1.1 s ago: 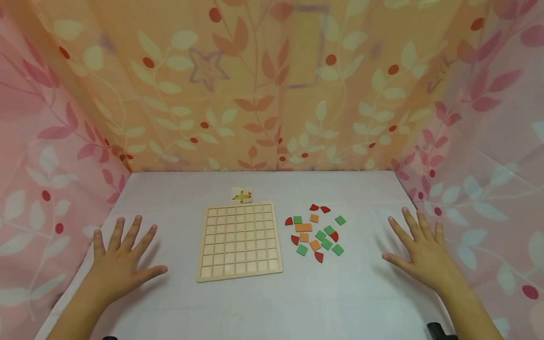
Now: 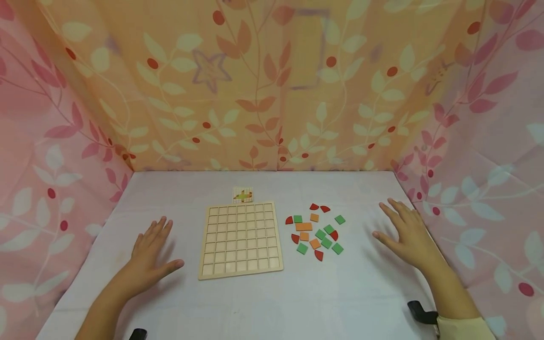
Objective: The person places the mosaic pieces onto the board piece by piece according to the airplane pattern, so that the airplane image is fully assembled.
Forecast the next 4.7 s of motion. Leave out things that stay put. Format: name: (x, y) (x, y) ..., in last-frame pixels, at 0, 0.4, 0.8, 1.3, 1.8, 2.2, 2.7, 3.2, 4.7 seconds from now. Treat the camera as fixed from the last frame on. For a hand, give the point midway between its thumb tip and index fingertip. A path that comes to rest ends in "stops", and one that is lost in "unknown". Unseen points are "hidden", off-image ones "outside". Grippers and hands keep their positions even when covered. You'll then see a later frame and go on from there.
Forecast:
left hand: (174, 244) (182, 242) (189, 242) (194, 248) (200, 257) (203, 260) stops
right hand: (378, 222) (373, 215) (366, 212) (355, 207) (342, 205) (333, 206) (326, 207) (323, 209) (322, 211)

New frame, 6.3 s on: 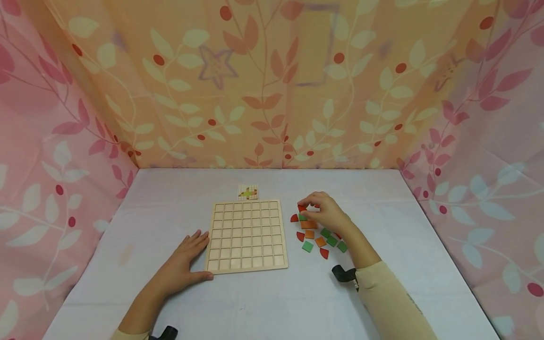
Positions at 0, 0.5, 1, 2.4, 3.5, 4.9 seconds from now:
red quarter-circle mosaic piece: (302, 208) (291, 211) (280, 215) (275, 218) stops
right hand: (299, 210) (288, 213) (277, 217) (270, 221) stops

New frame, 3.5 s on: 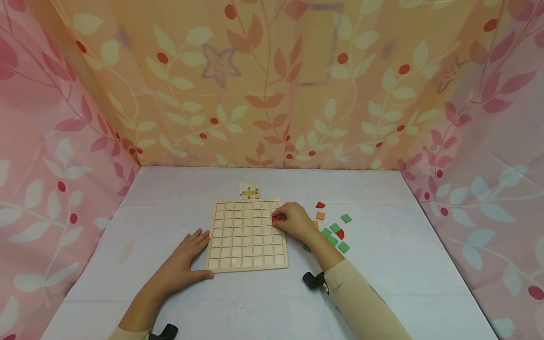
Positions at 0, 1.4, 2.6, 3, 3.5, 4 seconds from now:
right hand: (271, 221) (273, 219) (314, 210) (317, 210) (321, 214) (319, 215)

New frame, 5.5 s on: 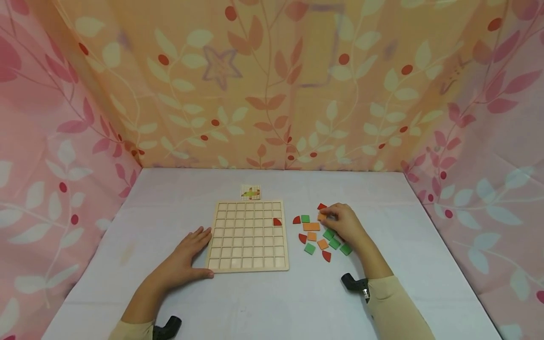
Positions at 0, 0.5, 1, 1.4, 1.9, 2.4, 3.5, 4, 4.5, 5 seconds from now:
orange square mosaic piece: (322, 216) (320, 213) (314, 213) (301, 218) (289, 222) (281, 226) (278, 231) stops
right hand: (321, 218) (317, 215) (312, 214) (298, 219) (285, 224) (277, 228) (275, 233) stops

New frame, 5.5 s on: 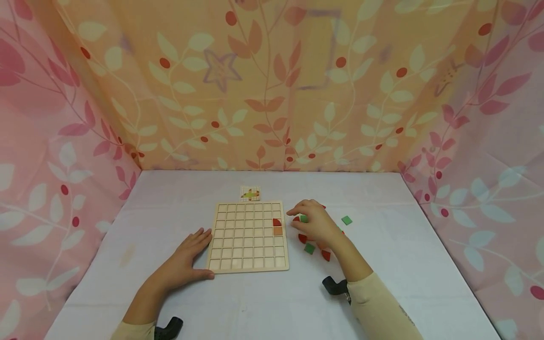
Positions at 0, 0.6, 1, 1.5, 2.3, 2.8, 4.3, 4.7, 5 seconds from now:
right hand: (288, 221) (325, 221) (341, 227) (347, 230) (340, 234) (341, 234) (345, 237) stops

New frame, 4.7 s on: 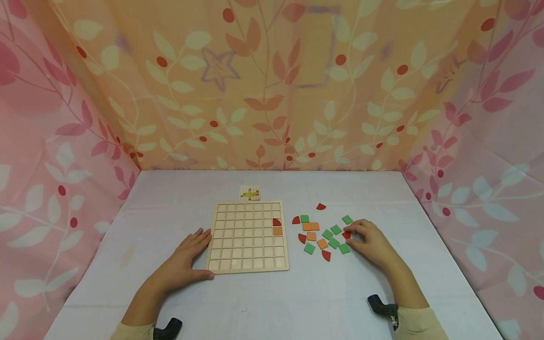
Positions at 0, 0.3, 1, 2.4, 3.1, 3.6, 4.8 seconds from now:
red quarter-circle mosaic piece: (347, 235) (347, 235) (348, 234) (305, 223) (285, 232) (281, 235) (278, 239)
right hand: (345, 237) (346, 238) (346, 236) (303, 226) (282, 235) (278, 238) (274, 243)

